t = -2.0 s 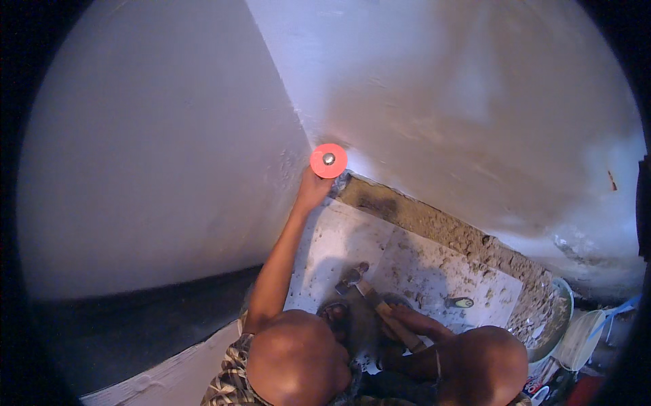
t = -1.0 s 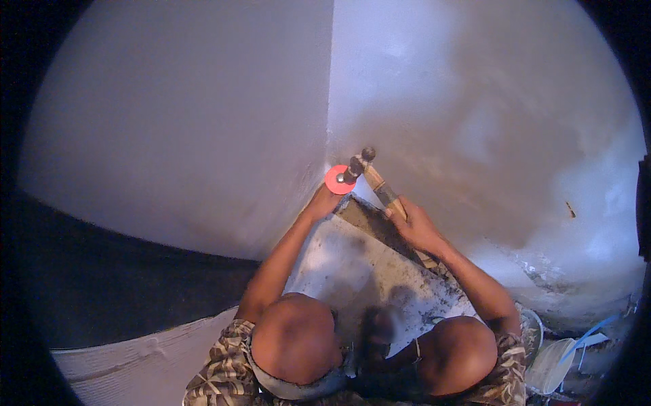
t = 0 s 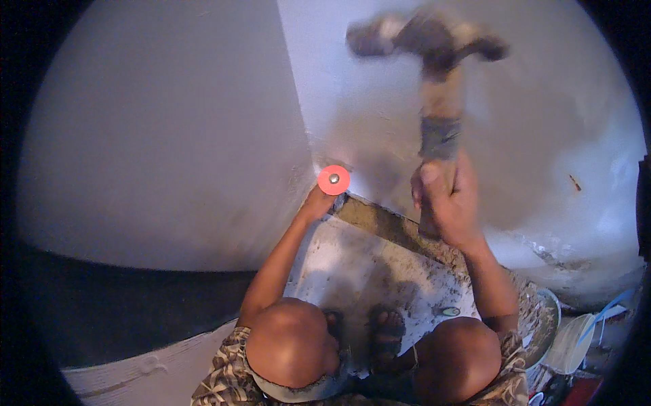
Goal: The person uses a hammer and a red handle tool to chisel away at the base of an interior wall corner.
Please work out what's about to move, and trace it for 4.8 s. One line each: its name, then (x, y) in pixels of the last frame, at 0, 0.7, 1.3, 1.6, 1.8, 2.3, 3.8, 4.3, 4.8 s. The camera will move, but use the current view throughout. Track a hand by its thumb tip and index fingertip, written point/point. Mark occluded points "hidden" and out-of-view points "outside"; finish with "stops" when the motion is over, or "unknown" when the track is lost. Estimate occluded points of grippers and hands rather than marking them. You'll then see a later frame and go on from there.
wooden-handled claw hammer: (440, 107) (393, 193) (435, 173) (475, 139) (373, 185) (535, 91) (372, 179) (555, 63) (383, 143)
left hand: (338, 190)/(338, 180) (350, 193)/(351, 191) (337, 183)/(339, 180) (344, 184)/(346, 176) (352, 186)/(356, 178) (343, 185)/(344, 176) (348, 185)/(352, 176) (341, 186)/(343, 178) (344, 184)/(347, 174)
right hand: (420, 167)/(418, 156) (404, 224)/(405, 221) (436, 215)/(439, 215) (414, 184)/(423, 168) (387, 211)/(393, 200) (443, 129)/(439, 115) (391, 200)/(395, 187) (487, 95)/(456, 84) (394, 184)/(395, 185)

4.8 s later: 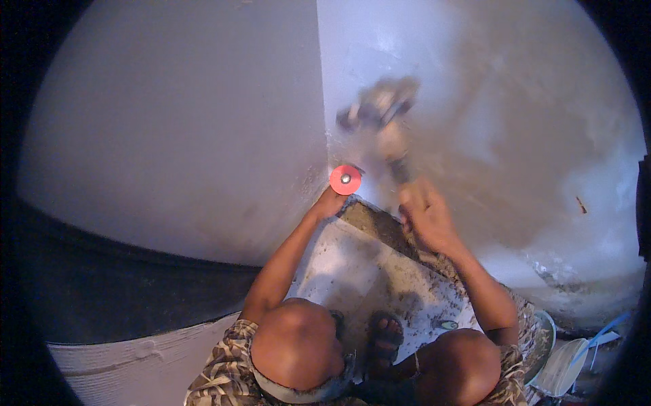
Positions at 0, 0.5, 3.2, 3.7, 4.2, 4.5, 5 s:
wooden-handled claw hammer: (395, 152) (372, 186) (376, 185) (572, 61) (390, 152) (554, 147) (434, 162)
left hand: (351, 190)/(354, 181) (348, 186)/(352, 176) (356, 191)/(358, 181) (353, 192)/(354, 184) (349, 190)/(349, 181) (358, 196)/(355, 185) (322, 205)/(324, 200)
right hand: (402, 193)/(403, 194) (385, 213)/(390, 206) (393, 206)/(397, 197) (505, 109)/(468, 95) (400, 192)/(399, 191) (476, 170)/(446, 151) (424, 208)/(415, 216)

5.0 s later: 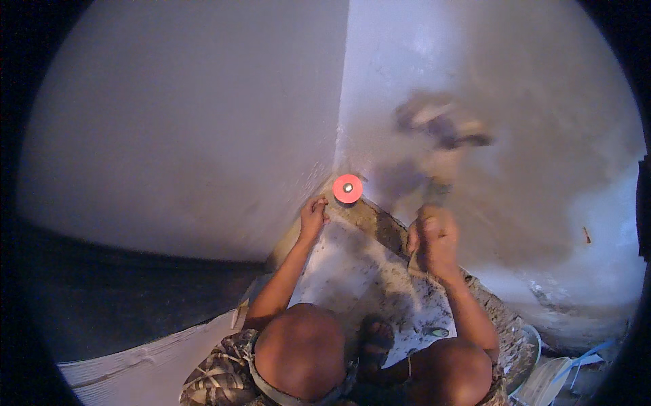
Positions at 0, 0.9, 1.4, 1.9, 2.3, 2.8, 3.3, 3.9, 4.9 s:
chisel with red hand guard: (348, 189) (370, 217) (386, 235) (398, 247) (358, 207) (336, 189) (339, 190) (342, 187) (347, 187)
wooden-handled claw hammer: (441, 175) (363, 313) (363, 315) (364, 317) (363, 316) (365, 317) (367, 316) (389, 267) (436, 163)
left hand: (323, 203)/(325, 198) (381, 218)/(381, 219) (400, 251)/(396, 247) (402, 239)/(399, 240) (356, 190)/(358, 195) (330, 169)/(339, 181) (330, 171)/(339, 179) (329, 166)/(342, 180) (323, 169)/(336, 185)
right hand: (427, 219)/(416, 225) (373, 340)/(370, 336) (369, 339)/(369, 334) (372, 338)/(370, 337) (374, 334)/(369, 337) (373, 329)/(368, 336) (373, 324)/(368, 337) (397, 295)/(399, 295) (412, 207)/(417, 204)

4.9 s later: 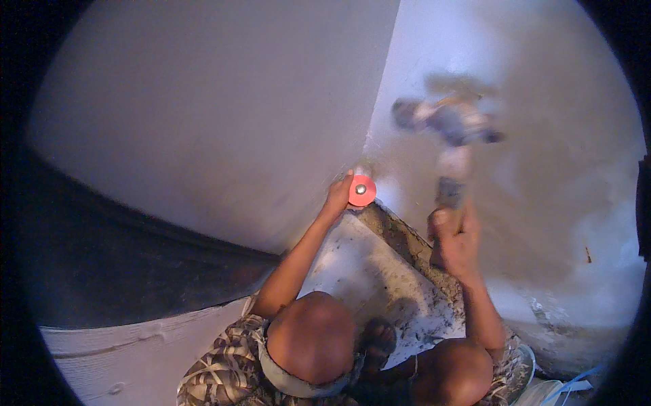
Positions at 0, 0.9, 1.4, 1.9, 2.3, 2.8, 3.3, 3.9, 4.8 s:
chisel with red hand guard: (361, 191) (360, 193) (343, 193) (351, 192) (351, 194) (355, 197) (355, 196) (361, 203) (355, 203)
wooden-handled claw hammer: (453, 175) (449, 178) (539, 115) (415, 176) (384, 212) (584, 155) (461, 146) (401, 202) (539, 141)
left hand: (341, 171)/(352, 188) (349, 175)/(355, 193) (337, 176)/(345, 191) (338, 176)/(352, 185) (342, 175)/(356, 182) (344, 179)/(358, 188) (345, 181)/(358, 190) (349, 188)/(362, 197) (344, 189)/(354, 199)
right hand: (428, 213)/(432, 211) (429, 207)/(430, 202) (484, 160)/(470, 160) (419, 211)/(425, 213) (398, 231)/(403, 224) (492, 183)/(474, 167) (448, 197)/(440, 198) (413, 233)/(415, 232) (500, 192)/(475, 180)

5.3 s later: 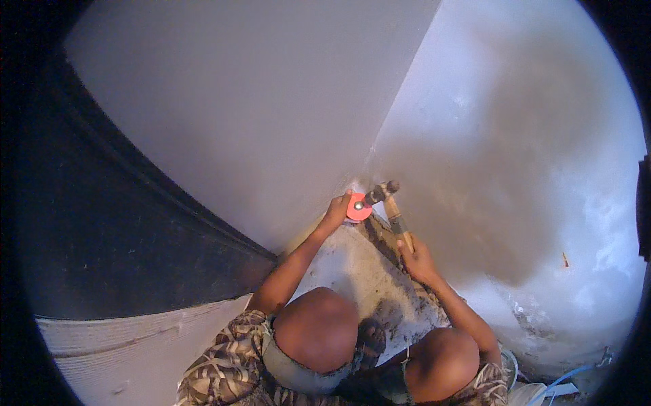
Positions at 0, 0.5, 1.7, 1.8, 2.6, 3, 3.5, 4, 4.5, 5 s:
chisel with red hand guard: (358, 207) (359, 211) (353, 211) (355, 213) (352, 214) (351, 216) (354, 220) (355, 217) (410, 291) (389, 236)
wooden-handled claw hammer: (395, 217) (522, 215) (540, 160) (598, 158) (568, 164) (389, 234) (380, 230) (379, 307) (367, 332) (357, 321)
left hand: (348, 193)/(355, 205) (350, 195)/(356, 208) (336, 195)/(352, 202) (337, 197)/(354, 203) (332, 197)/(351, 204) (334, 200)/(353, 207) (331, 209)/(344, 212) (360, 212)/(360, 213) (414, 300)/(414, 294) (402, 242)/(397, 243)
right hand: (400, 243)/(403, 240) (443, 204)/(436, 187) (507, 202)/(481, 181) (593, 205)/(573, 157) (508, 214)/(480, 168) (400, 263)/(403, 253) (388, 253)/(393, 247) (383, 332)/(377, 339) (365, 339)/(362, 344) (362, 342)/(361, 347)

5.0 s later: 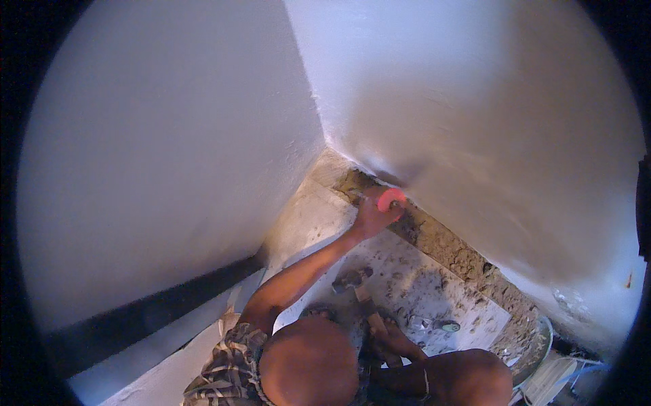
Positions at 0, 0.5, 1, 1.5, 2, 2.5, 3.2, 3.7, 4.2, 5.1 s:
chisel with red hand guard: (389, 200) (397, 209) (402, 213) (369, 175) (362, 171) (365, 180) (347, 166) (325, 181) (331, 203) (303, 259)
wooden-handled claw hammer: (367, 304) (362, 303) (368, 303) (367, 304) (398, 270) (402, 202) (394, 291) (370, 307) (373, 310) (361, 301)
left hand: (407, 208)/(402, 208) (413, 219)/(411, 211) (418, 220)/(413, 216) (364, 145)/(377, 161) (352, 136)/(372, 156) (360, 141)/(384, 158) (325, 146)/(349, 151) (294, 163)/(315, 160) (301, 172)/(322, 173) (314, 266)/(306, 248)
right hand: (373, 331)/(373, 334) (371, 328)/(371, 329) (374, 330)/(374, 331) (378, 330)/(374, 330) (402, 303)/(408, 290) (415, 236)/(427, 218) (384, 316)/(388, 322) (364, 326)/(366, 329) (373, 334)/(374, 328) (355, 325)/(352, 320)

